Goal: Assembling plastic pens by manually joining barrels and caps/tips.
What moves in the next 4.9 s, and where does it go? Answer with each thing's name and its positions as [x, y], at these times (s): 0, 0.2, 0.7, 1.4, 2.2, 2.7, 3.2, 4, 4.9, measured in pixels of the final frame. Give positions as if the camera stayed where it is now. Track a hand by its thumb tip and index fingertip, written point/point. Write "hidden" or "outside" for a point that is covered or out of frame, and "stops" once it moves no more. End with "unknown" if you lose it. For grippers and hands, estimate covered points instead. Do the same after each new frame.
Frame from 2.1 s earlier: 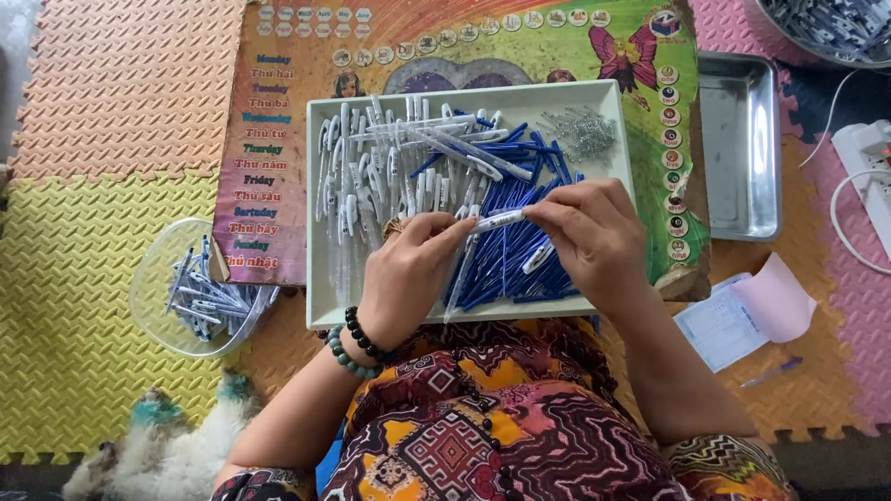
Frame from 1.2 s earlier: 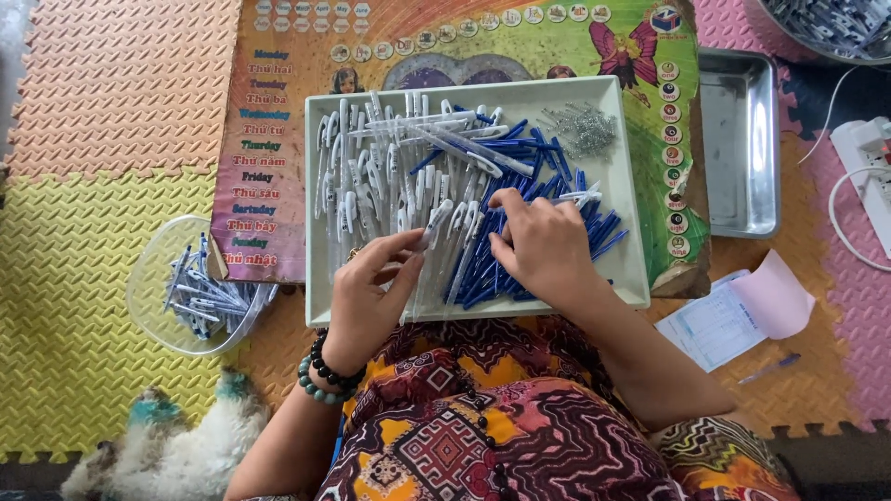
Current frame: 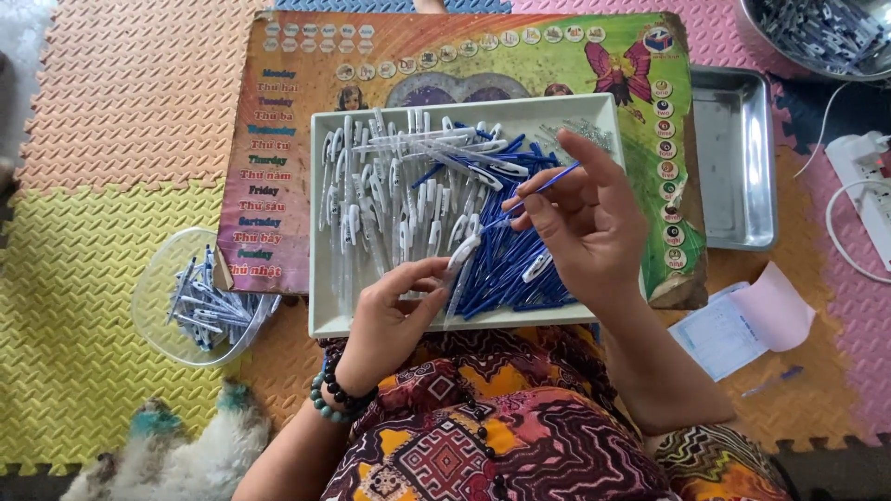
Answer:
clear pen barrel with white clip: [458, 262] [460, 260] [431, 253] [415, 246] [438, 255] [432, 257] [471, 270] [467, 281] [468, 279]
clear pen barrel with white clip: [537, 266] [538, 267] [528, 244] [518, 221] [547, 212] stops
short blue pen plunger: hidden hidden hidden [589, 300] [579, 304] [601, 302] [532, 253] [508, 257] [495, 264]
left hand: [446, 291]/[450, 257] [447, 292]/[452, 257] [430, 284]/[428, 248] [418, 277]/[411, 243] [433, 277]/[433, 254] [428, 276]/[426, 253] [457, 284]/[465, 265] [455, 296]/[465, 277] [451, 298]/[459, 280]
right hand: [536, 203]/[570, 136] [523, 213]/[552, 140] [519, 258]/[523, 227] [535, 196]/[542, 191] [587, 307]/[594, 298] [598, 307]/[597, 300] [539, 259]/[532, 252] [520, 252]/[522, 241] [503, 257]/[497, 252]

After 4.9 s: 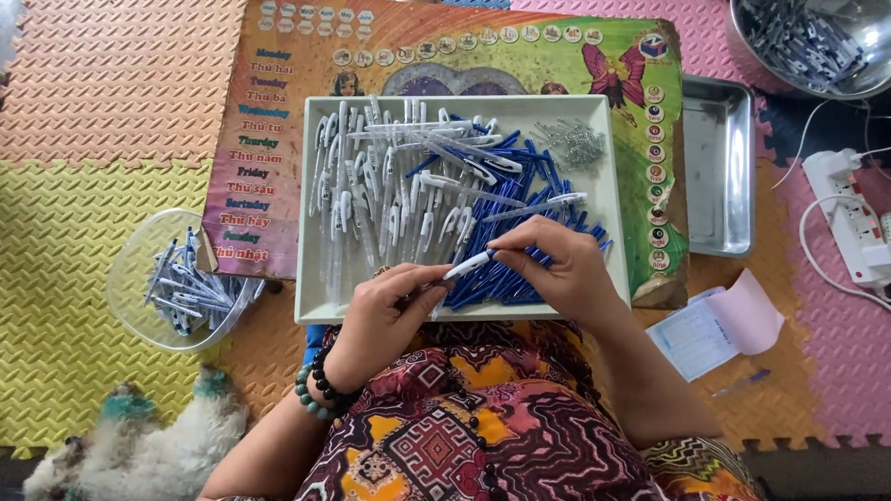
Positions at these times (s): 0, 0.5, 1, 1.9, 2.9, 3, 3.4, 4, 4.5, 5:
clear pen barrel with white clip: [462, 269] [467, 270] [187, 205] hidden hidden hidden hidden hidden hidden hidden
clear pen barrel with white clip: [539, 207] [539, 207] [539, 207] [539, 207] [504, 219] [502, 222] [491, 232] [447, 243] [458, 270] [520, 265]
thin blue ink refill: hidden hidden hidden hidden hidden hidden hidden [568, 203] [581, 191] [586, 199]
left hand: [445, 287]/[453, 269] [448, 287]/[459, 271] [198, 229]/[183, 211] [406, 206]/[410, 193] [458, 252]/[472, 239] [455, 254]/[467, 241] [444, 264]/[459, 249] [432, 267]/[439, 245] [449, 292]/[458, 275] [487, 271]/[495, 258]
right hand: [498, 248]/[492, 243] [501, 257]/[496, 250] [601, 189]/[608, 179] [575, 212]/[582, 208] [560, 195]/[557, 190] [550, 197]/[545, 195] [532, 213]/[530, 209] [563, 198]/[568, 178] [578, 176]/[576, 152] [593, 178]/[596, 155]

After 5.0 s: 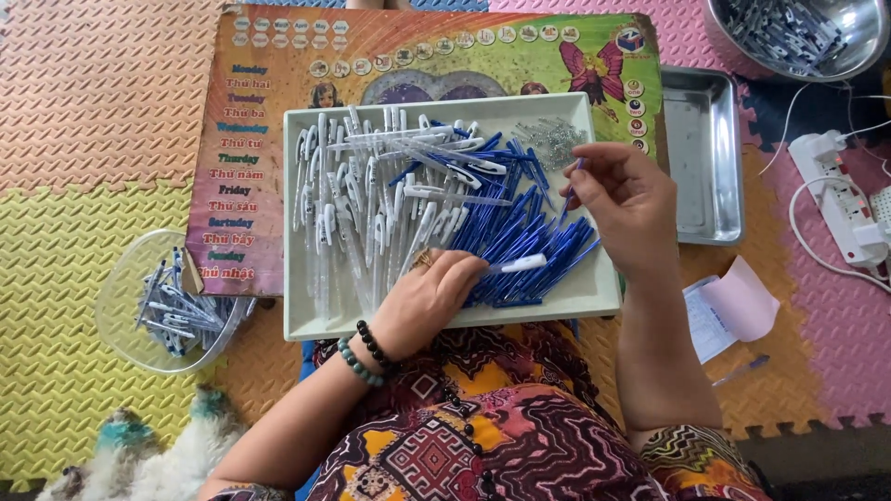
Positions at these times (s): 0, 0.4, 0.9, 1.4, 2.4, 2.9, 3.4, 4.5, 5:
clear pen barrel with white clip: [508, 267] [493, 257] [482, 265] [416, 247] [411, 241] [425, 241] [445, 249] [445, 246] [457, 258]
thin blue ink refill: [568, 198] [621, 198] [526, 234] hidden hidden hidden hidden hidden hidden
short blue pen plunger: hidden [573, 189] [573, 189] [573, 189] [572, 177] [574, 182] [487, 195] [481, 220] [493, 244]
left hand: [476, 275]/[482, 262] [468, 284]/[473, 263] [458, 293]/[470, 264] [423, 271]/[422, 254] [418, 271]/[409, 254] [425, 269]/[418, 250] [430, 274]/[434, 250] [409, 267]/[421, 249] [420, 278]/[432, 260]
right hand: [574, 176]/[575, 153] [674, 175]/[694, 163] [521, 240]/[539, 224] [584, 189]/[588, 189] [579, 177]/[576, 153] [556, 190]/[567, 170] [501, 192]/[512, 175] [504, 213]/[508, 213] [497, 243]/[494, 235]

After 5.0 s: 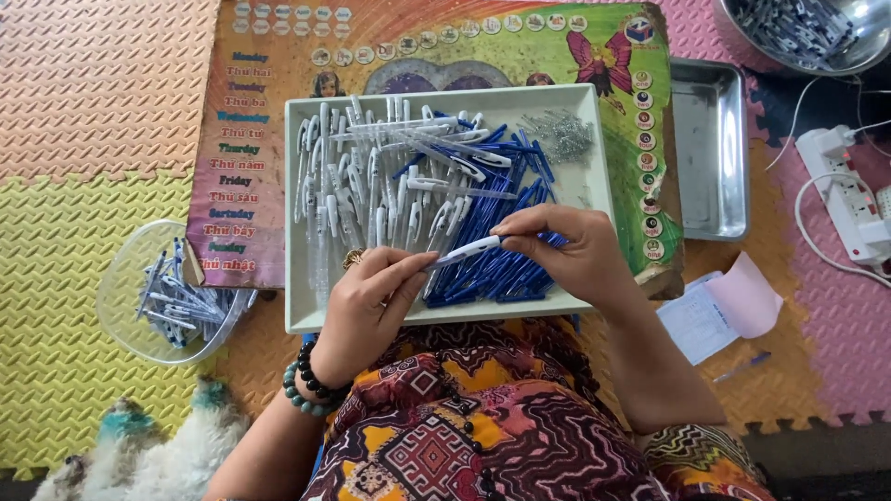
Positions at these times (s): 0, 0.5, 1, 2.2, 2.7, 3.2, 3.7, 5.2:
clear pen barrel with white clip: [462, 252] [464, 258] [467, 263] [467, 264] [470, 265] [55, 247] hidden hidden
left hand: [425, 271]/[437, 253] [428, 278]/[437, 259] [425, 281]/[435, 262] [428, 282]/[438, 265] [428, 283]/[439, 266] [78, 277]/[77, 272] [165, 229]/[144, 210] [488, 282]/[496, 258]
right hand: [503, 236]/[500, 228] [505, 235]/[497, 241] [502, 255]/[500, 245] [508, 242]/[515, 269] [516, 244]/[507, 263] [644, 199]/[616, 201] [582, 198]/[597, 193] [498, 261]/[513, 246]

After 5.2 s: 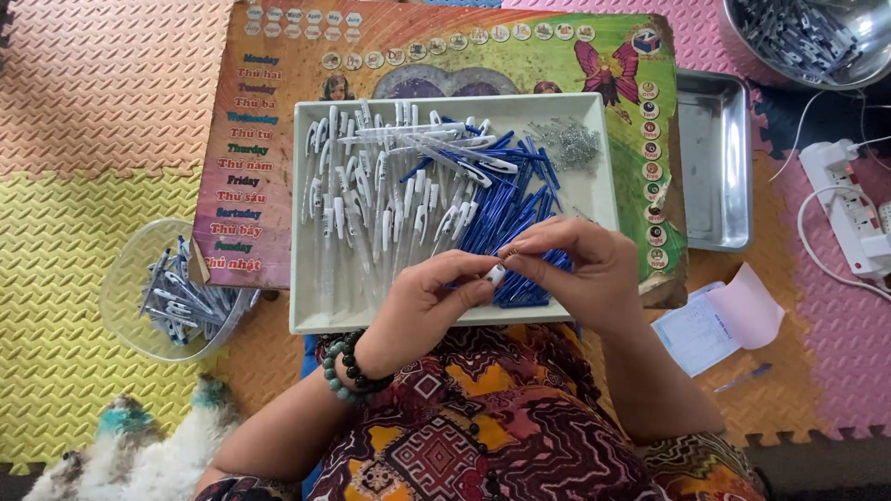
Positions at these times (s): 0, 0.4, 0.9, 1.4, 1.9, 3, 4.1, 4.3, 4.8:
clear pen barrel with white clip: [491, 277] [481, 267] [443, 256] [446, 263] [456, 271] [431, 252] [452, 260] [450, 258] [457, 264]
thin blue ink refill: hidden hidden [532, 219] [507, 226] [508, 240] hidden hidden hidden hidden
short blue pen plunger: [523, 301] [523, 301] [523, 301] [523, 301] [523, 301] [520, 314] [485, 212] [470, 241] [490, 237]
left hand: [492, 285]/[501, 261] [475, 273]/[488, 237] [435, 268]/[446, 230] [434, 272]/[450, 246] [452, 277]/[467, 249] [425, 262]/[441, 220] [443, 272]/[461, 235] [437, 270]/[456, 234] [446, 275]/[465, 243]
right hand: [503, 264]/[518, 249] [519, 251]/[512, 242] [530, 210]/[533, 217] [550, 201]/[545, 199] [539, 206]/[534, 203] [519, 320]/[528, 311] [505, 219]/[493, 205] [481, 244]/[474, 236] [488, 244]/[487, 220]

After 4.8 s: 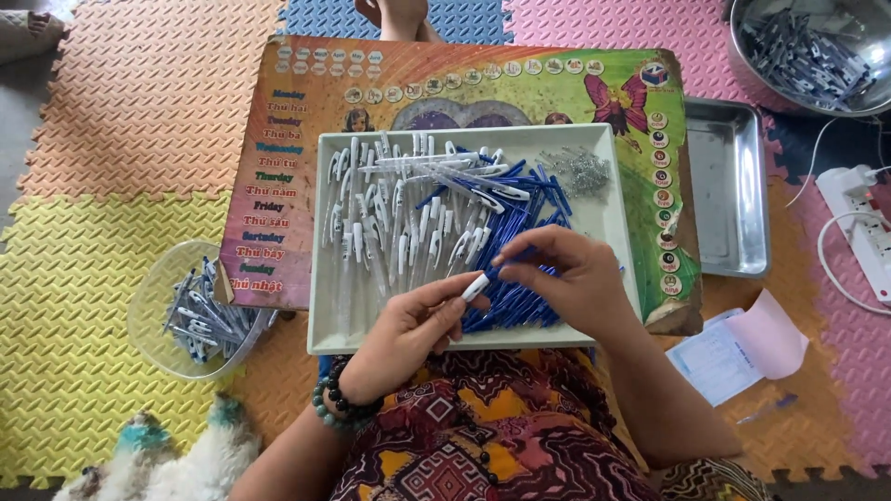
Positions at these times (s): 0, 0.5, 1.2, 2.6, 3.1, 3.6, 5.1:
clear pen barrel with white clip: [472, 289] [474, 289] [476, 294] [482, 308] [277, 243] [176, 277] hidden
short blue pen plunger: [504, 263] [497, 261] [490, 276] hidden hidden hidden hidden
left hand: [461, 300]/[480, 269] [460, 301]/[479, 275] [459, 304]/[479, 280] [465, 315]/[490, 296] [279, 259]/[277, 229] [186, 295]/[172, 276] [459, 304]/[465, 278]
right hand: [503, 270]/[501, 247] [513, 251]/[503, 236] [501, 274]/[496, 268] [498, 289]/[492, 286] [598, 197]/[603, 194] [590, 235]/[597, 239] [510, 234]/[513, 223]

